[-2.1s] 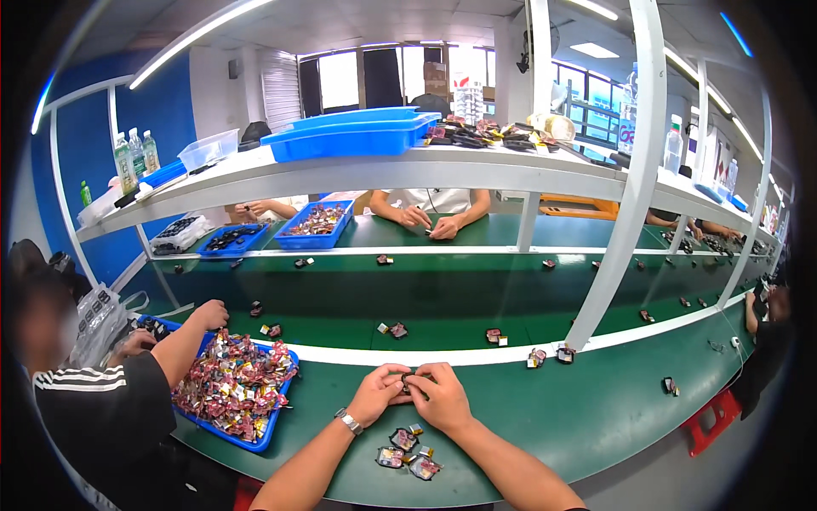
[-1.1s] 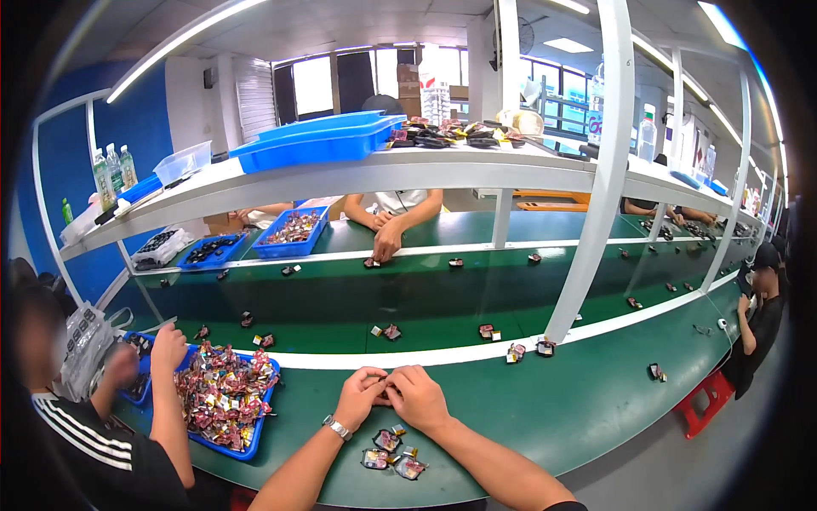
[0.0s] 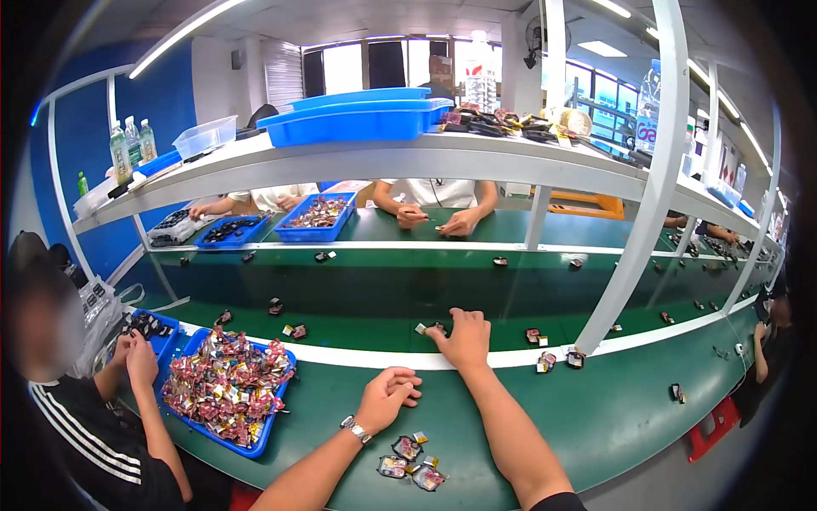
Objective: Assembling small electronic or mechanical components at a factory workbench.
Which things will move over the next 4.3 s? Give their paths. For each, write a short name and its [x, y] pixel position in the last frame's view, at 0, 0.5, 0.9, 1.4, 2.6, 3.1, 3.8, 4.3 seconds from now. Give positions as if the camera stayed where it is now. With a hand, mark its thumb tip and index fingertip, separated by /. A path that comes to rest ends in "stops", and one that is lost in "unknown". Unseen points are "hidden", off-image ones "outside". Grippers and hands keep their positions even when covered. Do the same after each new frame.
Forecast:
small black and pink electronic module: [497, 366] [557, 349] stops
small black and pink electronic module: [439, 330] [400, 411] [385, 424] [403, 419] [418, 406] [418, 404] [422, 399] [422, 395]
left hand: [408, 385]/[412, 375] [379, 361]/[393, 367] [402, 378]/[416, 377] [408, 388]/[419, 379] [407, 390]/[415, 378] stops
right hand: [435, 331]/[455, 314] [425, 389]/[428, 354] [421, 403]/[413, 381] [419, 402]/[419, 397] [415, 400]/[417, 393] [415, 400]/[414, 391] stops

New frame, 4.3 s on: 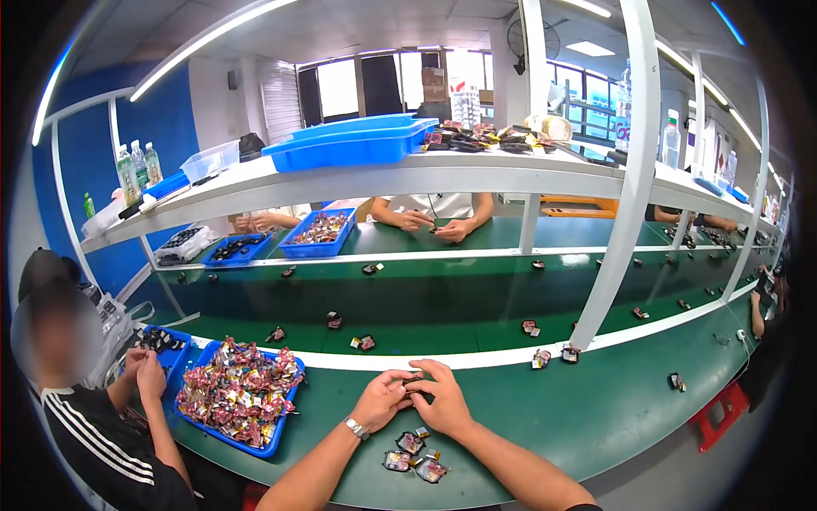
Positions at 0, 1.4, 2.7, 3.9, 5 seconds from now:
small black and pink electronic module: [414, 386] [398, 387] [397, 383] [477, 352] [477, 352]
small black and pink electronic module: [366, 342] [366, 342] [366, 342] [426, 408] [409, 404]
left hand: [403, 387]/[410, 376] [406, 384]/[412, 373] [404, 380]/[408, 368] [421, 426]/[420, 424] [405, 381]/[417, 381]
right hand: [413, 394]/[409, 384] [417, 388]/[416, 381] [411, 393]/[409, 379] [436, 385]/[446, 362] [423, 393]/[416, 376]

